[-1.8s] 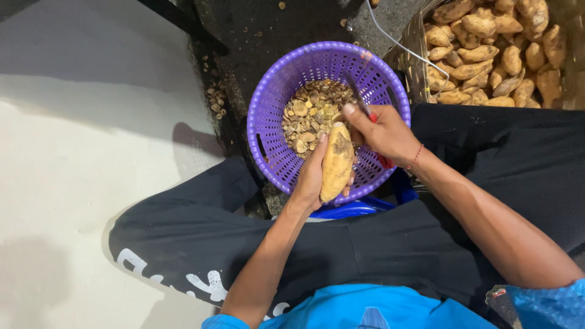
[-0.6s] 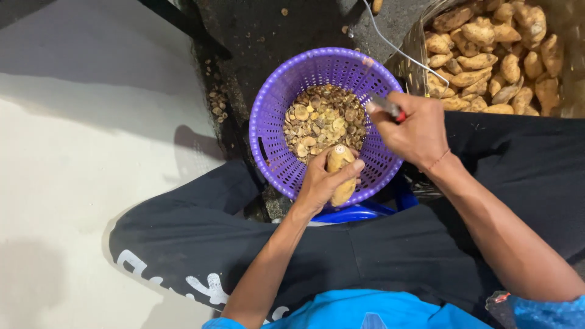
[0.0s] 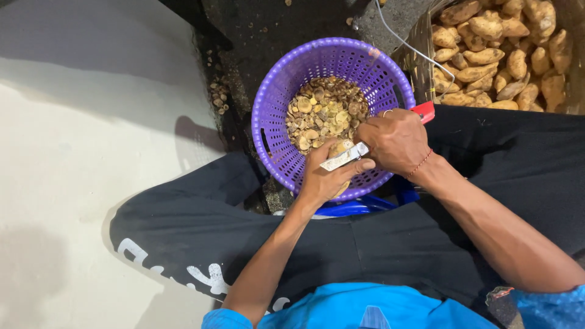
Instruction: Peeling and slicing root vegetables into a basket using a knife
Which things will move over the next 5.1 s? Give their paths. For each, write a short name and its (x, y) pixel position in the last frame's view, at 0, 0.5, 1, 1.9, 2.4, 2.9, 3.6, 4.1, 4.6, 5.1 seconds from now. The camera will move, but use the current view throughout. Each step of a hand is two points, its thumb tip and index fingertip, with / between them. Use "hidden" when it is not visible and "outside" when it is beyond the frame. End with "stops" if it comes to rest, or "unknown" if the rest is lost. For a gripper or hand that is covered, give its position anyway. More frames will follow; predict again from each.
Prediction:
red-handled knife: (367, 146) (368, 153) (385, 136) (366, 139) (379, 130) (373, 144) (369, 154) (373, 154) (385, 138) (367, 158)
yellow sweet potato with a dark patch: (340, 166) (344, 165) (355, 174) (321, 135) (352, 168) (342, 170) (344, 175) stops
left hand: (368, 165)/(350, 154) (374, 167)/(351, 160) (388, 184)/(360, 172) (313, 124)/(310, 120) (373, 173)/(360, 153) (362, 162)/(353, 155) (366, 174)/(357, 169) (362, 179)/(355, 171) (364, 179)/(359, 171) (367, 176)/(360, 171)
right hand: (359, 138)/(371, 143) (360, 139)/(373, 146) (375, 140)/(393, 138) (346, 140)/(348, 132) (348, 136)/(352, 133) (366, 143)/(377, 142) (363, 144)/(375, 147) (363, 145)/(378, 148) (377, 135)/(388, 138) (361, 149)/(371, 151)

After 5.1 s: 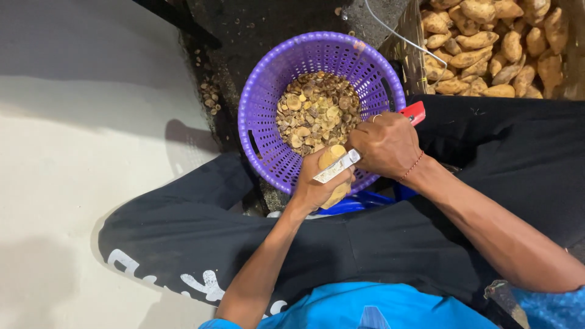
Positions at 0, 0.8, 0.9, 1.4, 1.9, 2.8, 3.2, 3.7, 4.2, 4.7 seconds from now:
red-handled knife: (357, 154) (372, 131) (379, 121) (365, 131) (380, 118) (560, 125) outside hidden hidden hidden
yellow sweet potato with a dark patch: (334, 175) (345, 179) (356, 179) (327, 163) (343, 139) outside outside hidden hidden hidden
purple plastic basket: (321, 114) (321, 114) (321, 114) (321, 114) (321, 114) (321, 114) (321, 114) (321, 114) (330, 103) (326, 109)
left hand: (358, 173)/(351, 168) (364, 192)/(356, 180) (372, 194)/(363, 181) (352, 158)/(338, 154) (358, 158)/(334, 127) (322, 140)/(331, 144) (339, 154)/(342, 157) (342, 161)/(346, 161) (374, 184)/(375, 162) (374, 179)/(373, 160)
right hand: (352, 145)/(362, 147) (366, 137)/(379, 135) (372, 126)/(390, 128) (355, 129)/(366, 132) (347, 130)/(348, 114) (499, 148)/(502, 137) outside (512, 131)/(510, 124) (457, 132)/(465, 128) (469, 129)/(473, 118)

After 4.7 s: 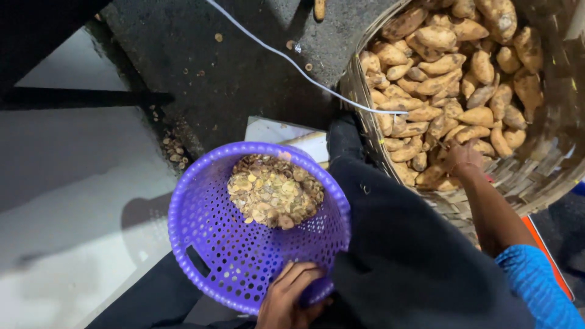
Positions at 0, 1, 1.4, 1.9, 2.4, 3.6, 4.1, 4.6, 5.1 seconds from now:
red-handled knife: hidden (518, 119) outside (291, 294) (298, 268) (319, 227) (309, 243) (296, 259) (320, 231)
long curved sweet potato: (472, 134) (474, 118) (500, 41) (259, 230) (298, 249) (321, 229) (310, 227) (295, 224) (323, 225)
left hand: (328, 298)/(324, 275) (330, 311)/(327, 284) (304, 318)/(307, 302) (216, 297)/(222, 275) (292, 304)/(271, 255) (279, 328)/(284, 304) (302, 314)/(264, 292) (288, 305)/(247, 271) (279, 316)/(284, 276)
right hand: (448, 158)/(451, 143) (500, 121)/(526, 124) (579, 99)/(572, 84) (249, 301)/(257, 286) (267, 283)/(264, 265) (297, 220)/(311, 246) (281, 252)/(303, 251) (273, 282)/(268, 262) (286, 225)/(306, 250)

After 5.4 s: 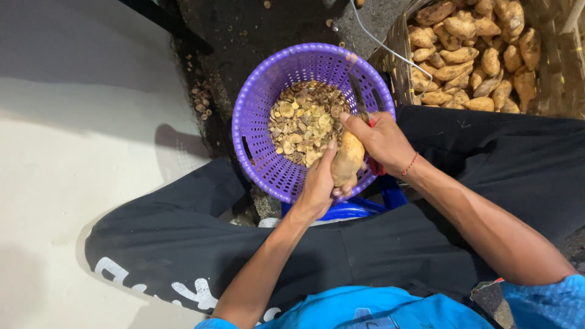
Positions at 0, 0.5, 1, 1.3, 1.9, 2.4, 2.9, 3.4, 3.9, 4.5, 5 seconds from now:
red-handled knife: (368, 120) (377, 113) (366, 132) (394, 97) (400, 90) (401, 105) (356, 157) (358, 159) (382, 133) (355, 158) (353, 160)
long curved sweet potato: (348, 157) (362, 154) (354, 162) (339, 158) (335, 157) (332, 159) (334, 161) (336, 166) (337, 171) (335, 160) (335, 159)
left hand: (331, 142)/(358, 164) (373, 184)/(367, 154) (370, 183)/(363, 177) (361, 163)/(354, 157) (362, 162)/(350, 159) (362, 164)/(351, 173) (350, 167)/(342, 174) (351, 174)/(342, 181) (349, 171)/(338, 184) (334, 171)/(334, 170) (333, 171)/(335, 169)
right hand: (343, 114)/(350, 140) (351, 117)/(357, 134) (344, 135)/(348, 147) (363, 113)/(368, 100) (380, 84)/(380, 97) (377, 99)/(380, 113) (347, 149)/(357, 152) (351, 151)/(359, 151) (371, 133)/(380, 130) (351, 156)/(361, 154) (349, 159)/(359, 156)

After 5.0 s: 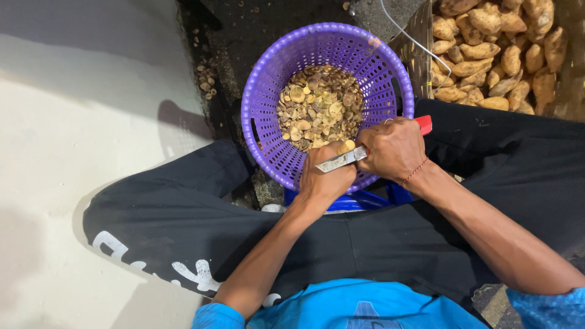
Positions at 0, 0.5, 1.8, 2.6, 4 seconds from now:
red-handled knife: (365, 152) (368, 150) (380, 127) (369, 147) (373, 144)
long curved sweet potato: (346, 150) (349, 153) (345, 138) (345, 152) (351, 157)
left hand: (344, 162)/(346, 160) (347, 160)/(346, 160) (356, 145)/(341, 125) (366, 167)/(359, 165) (368, 173)/(362, 171)
right hand: (360, 151)/(372, 148) (364, 151)/(371, 147) (363, 126)/(364, 122) (366, 136)/(371, 139) (368, 138)/(375, 137)

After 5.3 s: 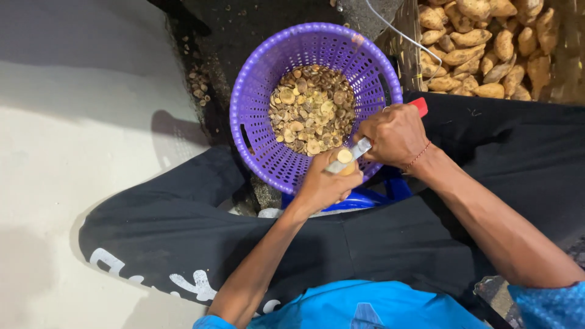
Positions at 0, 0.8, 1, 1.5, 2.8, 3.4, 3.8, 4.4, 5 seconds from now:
red-handled knife: (367, 143) (368, 145) (390, 110) (376, 121) (381, 115) outside hidden hidden (493, 122)
long curved sweet potato: (346, 164) (339, 155) (333, 141) (328, 145) (344, 138) hidden hidden hidden hidden
purple plastic basket: (315, 109) (315, 109) (315, 109) (315, 109) (315, 109) (315, 109) (315, 109) (315, 109) (327, 101)
left hand: (362, 180)/(354, 179) (358, 167)/(350, 153) (348, 151)/(338, 127) (340, 149)/(319, 133) (354, 149)/(341, 130) (318, 128)/(318, 124) (325, 129)/(332, 135) (356, 173)/(354, 167) (358, 189)/(366, 168)
right hand: (363, 137)/(372, 136) (356, 139)/(364, 141) (378, 109)/(388, 120) (353, 118)/(364, 128) (353, 133)/(346, 127) (515, 34)/(499, 18) outside unknown

